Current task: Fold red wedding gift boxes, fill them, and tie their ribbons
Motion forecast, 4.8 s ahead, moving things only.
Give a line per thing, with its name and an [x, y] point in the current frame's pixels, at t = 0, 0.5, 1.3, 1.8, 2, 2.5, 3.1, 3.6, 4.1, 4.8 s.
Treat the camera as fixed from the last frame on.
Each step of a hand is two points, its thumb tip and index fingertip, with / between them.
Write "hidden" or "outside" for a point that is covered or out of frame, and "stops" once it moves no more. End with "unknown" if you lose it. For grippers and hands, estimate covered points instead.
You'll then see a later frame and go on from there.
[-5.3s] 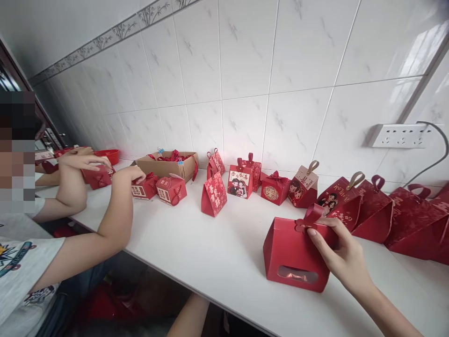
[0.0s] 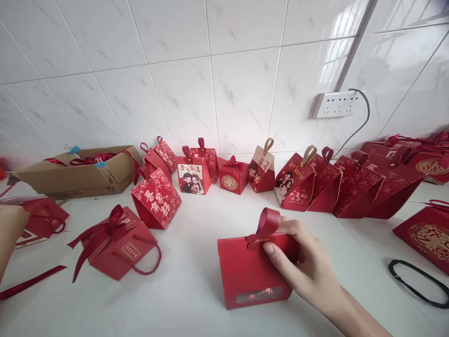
red gift box with oval window: [256, 271] [259, 285] [267, 269] [269, 275] [269, 276] [271, 279] stops
right hand: [268, 241]/[266, 239] [270, 246]/[270, 246] [276, 233]/[272, 234] [278, 237]/[270, 240] [280, 237]/[274, 241] [280, 237]/[277, 245] [280, 237]/[270, 237] [282, 237]/[274, 242] stops

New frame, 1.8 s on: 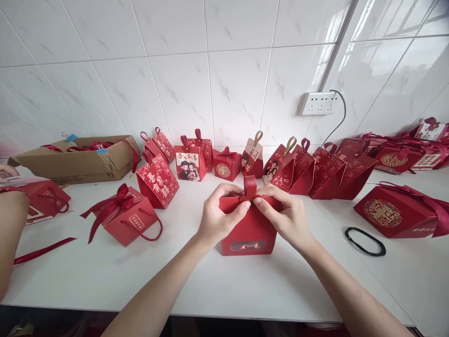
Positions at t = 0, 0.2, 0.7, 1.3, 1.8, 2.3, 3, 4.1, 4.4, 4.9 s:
left hand: [248, 202]/[243, 194] [249, 200]/[246, 198] stops

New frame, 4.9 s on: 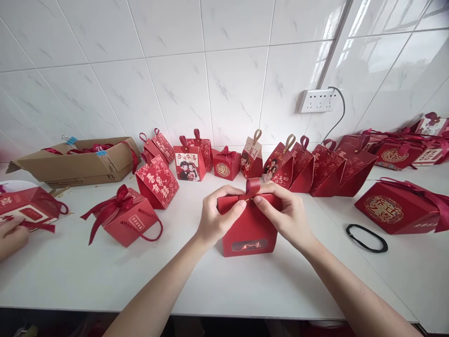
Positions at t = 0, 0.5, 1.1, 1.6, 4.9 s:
red gift box with oval window: [248, 226] [250, 225] [248, 225] [249, 225] [244, 187]
left hand: [245, 201]/[245, 200] [248, 199]/[245, 200] [249, 201]/[247, 199] [248, 198]/[246, 199] [232, 185]/[229, 177]
right hand: [256, 197]/[252, 199] [255, 197]/[252, 199] [255, 199]/[254, 196] [255, 198]/[255, 197] [262, 182]/[253, 182]

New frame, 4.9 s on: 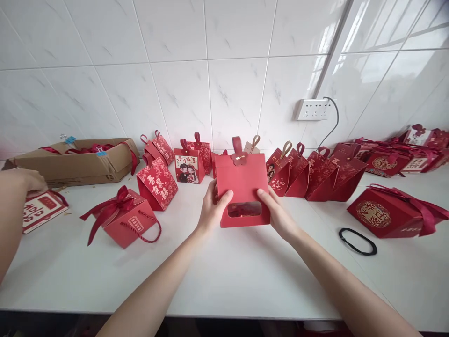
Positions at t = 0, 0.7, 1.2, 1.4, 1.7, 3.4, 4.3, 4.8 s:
red gift box with oval window: [243, 190] [251, 182] [254, 186] [254, 187] [257, 187] [256, 188] hidden hidden
left hand: [232, 188]/[228, 180] [235, 194]/[238, 187] [238, 205]/[239, 190] [238, 205]/[240, 191] [234, 214]/[239, 191] [240, 219]/[239, 197] unknown
right hand: [261, 186]/[251, 186] [271, 183]/[266, 182] [278, 190]/[273, 188] [277, 190]/[272, 188] [280, 188]/[270, 183] [280, 194]/[273, 187] unknown

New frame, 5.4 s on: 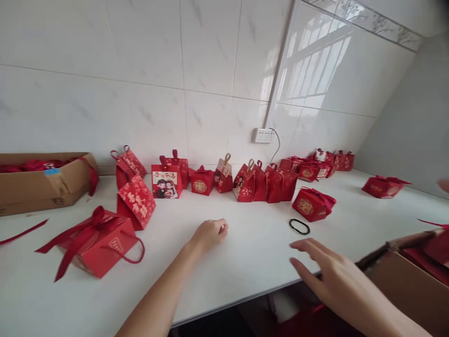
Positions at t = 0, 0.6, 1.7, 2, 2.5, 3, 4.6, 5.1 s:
red gift box with cartoon bride and groom: [166, 182] [164, 184] [228, 229] [213, 205] [219, 211] [219, 211] [214, 231] [221, 212]
left hand: [223, 228]/[227, 233] [208, 220]/[212, 221] [211, 204]/[228, 217] [206, 199]/[208, 202] [206, 201]/[213, 199] [206, 200]/[211, 200] [204, 213]/[207, 228] [208, 208]/[207, 208]
right hand: [273, 252]/[271, 245] [176, 186]/[172, 174] unknown

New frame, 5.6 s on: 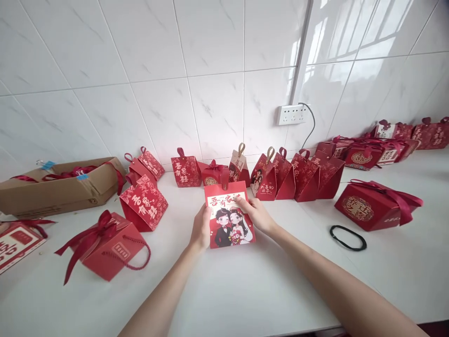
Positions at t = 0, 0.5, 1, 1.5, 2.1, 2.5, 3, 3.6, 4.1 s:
red gift box with cartoon bride and groom: [229, 215] [228, 216] [232, 225] [240, 232] [239, 232] [239, 232] [239, 232] [239, 231] [238, 238]
left hand: [210, 204]/[219, 204] [207, 206]/[216, 210] [221, 212]/[221, 214] [233, 229]/[233, 222] [232, 228]/[230, 226] [232, 228]/[229, 227] [231, 225]/[228, 226] [222, 217]/[220, 228] [210, 203]/[231, 208]
right hand: [233, 197]/[236, 210] [233, 200]/[247, 216] [239, 198]/[239, 199] [243, 194]/[246, 209] [240, 203]/[240, 209] [238, 205]/[240, 210] [238, 204]/[241, 210] [237, 206]/[240, 210] [248, 194]/[245, 198]

